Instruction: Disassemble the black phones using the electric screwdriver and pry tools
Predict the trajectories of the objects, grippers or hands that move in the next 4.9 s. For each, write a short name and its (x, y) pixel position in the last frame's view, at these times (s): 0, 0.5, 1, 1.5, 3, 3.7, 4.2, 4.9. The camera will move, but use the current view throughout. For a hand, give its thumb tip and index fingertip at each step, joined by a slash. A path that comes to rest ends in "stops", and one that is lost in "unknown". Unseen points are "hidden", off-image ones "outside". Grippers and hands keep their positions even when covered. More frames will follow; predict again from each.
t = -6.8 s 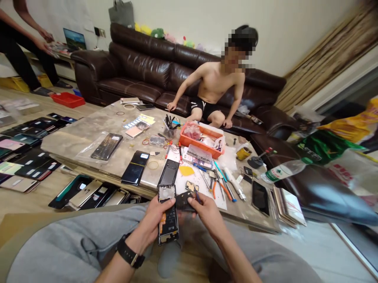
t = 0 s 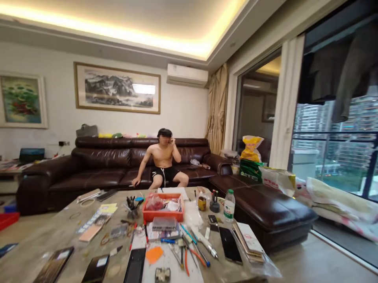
black motherboard cover plate: hidden (152, 280) (160, 265) (155, 260) (142, 269) (140, 271) (140, 275) outside
thin blue pry tool: hidden (181, 230) (167, 236) (164, 237) (154, 251) (153, 252) (150, 268) (165, 262)

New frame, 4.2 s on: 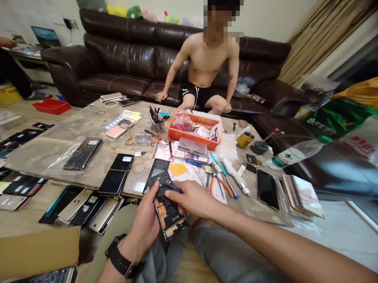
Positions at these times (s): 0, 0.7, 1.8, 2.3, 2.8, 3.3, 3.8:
opened black phone: (168, 208) (163, 218) (164, 225) (164, 223) (153, 219) (139, 217) (148, 220)
phone motherboard: hidden (184, 188) (164, 197) (166, 195) (153, 193) (136, 191) (145, 194)
thin blue pry tool: (175, 188) (189, 179) (177, 177) (177, 177) (178, 170) (155, 176) hidden
left hand: (162, 184)/(170, 181) (167, 197)/(166, 191) (171, 206)/(170, 194) (168, 197)/(168, 192) (155, 195)/(155, 191) (138, 192)/(141, 188) (153, 203)/(151, 189)
right hand: (168, 192)/(176, 200) (189, 191)/(191, 184) (170, 193)/(173, 190) (172, 191)/(172, 187) (172, 176)/(173, 180) (146, 187)/(150, 182) (152, 194)/(159, 188)

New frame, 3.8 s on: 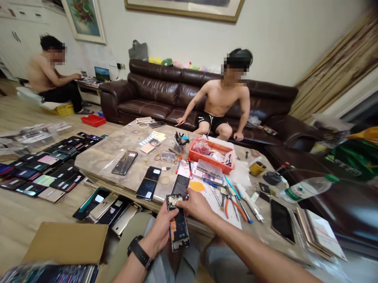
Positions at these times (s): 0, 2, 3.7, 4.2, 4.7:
opened black phone: (178, 223) (184, 231) (163, 226) (166, 222) (170, 226)
black motherboard cover plate: hidden (201, 200) (162, 217) (166, 214) (170, 217)
phone motherboard: (174, 202) (175, 206) (156, 205) (161, 201) (166, 204)
thin blue pry tool: hidden (208, 190) hidden (187, 194) (186, 206)
left hand: (183, 209)/(179, 199) (172, 203)/(186, 202) (165, 211)/(169, 205) (169, 206)/(171, 205) (174, 210)/(176, 208)
right hand: (179, 203)/(184, 199) (201, 193)/(198, 194) unknown

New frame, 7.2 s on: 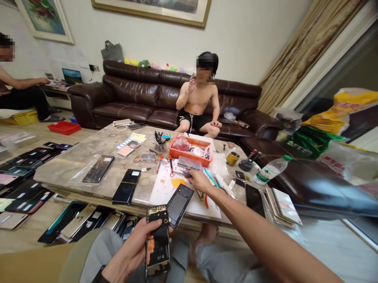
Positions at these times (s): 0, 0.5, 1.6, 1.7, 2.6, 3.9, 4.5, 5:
opened black phone: (157, 240) (167, 253) (174, 244) (172, 239) (161, 226) (171, 251) (167, 250) (153, 244)
black motherboard cover plate: (158, 224) (163, 235) (172, 227) (170, 222) (158, 211) hidden hidden hidden
phone motherboard: (157, 211) (155, 220) (170, 210) (167, 206) (153, 200) hidden hidden hidden
black phone back cover: (179, 205) (177, 203) (193, 221) (191, 219) (173, 204) (172, 248) (167, 249) (154, 243)
thin blue pry tool: (188, 174) (191, 201) (198, 209) (197, 206) (196, 185) (187, 258) (204, 245) (180, 189)
left hand: (165, 220)/(165, 221) (168, 228)/(169, 225) (176, 224)/(182, 219) (175, 219)/(180, 215) (162, 207)/(167, 203) (151, 219)/(174, 221) (163, 228)/(171, 220) (149, 224)/(156, 212)
right hand: (184, 178)/(186, 177) (186, 201)/(180, 207) (201, 212)/(189, 223) unknown

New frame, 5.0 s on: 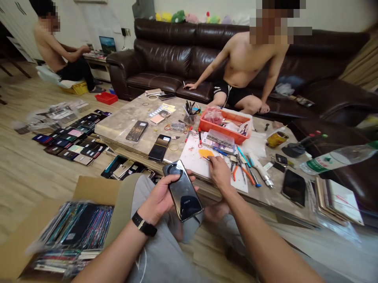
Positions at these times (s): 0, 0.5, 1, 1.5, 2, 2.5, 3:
opened black phone: (183, 191) (193, 198) (203, 207) (202, 202) (208, 233) (195, 250) (189, 254)
black phone back cover: (183, 191) (193, 198) (204, 207) hidden hidden hidden hidden
left hand: (180, 177)/(186, 170) (195, 185)/(202, 178) (202, 182)/(199, 169) (212, 188)/(201, 179) (197, 194)/(197, 183) (178, 195)/(194, 189) (172, 197)/(193, 192)
right hand: (211, 163)/(207, 157) (205, 200)/(200, 201) (209, 207)/(202, 209) (209, 222)/(205, 199) (209, 229)/(201, 216) (196, 246)/(185, 235) (191, 251)/(182, 233)

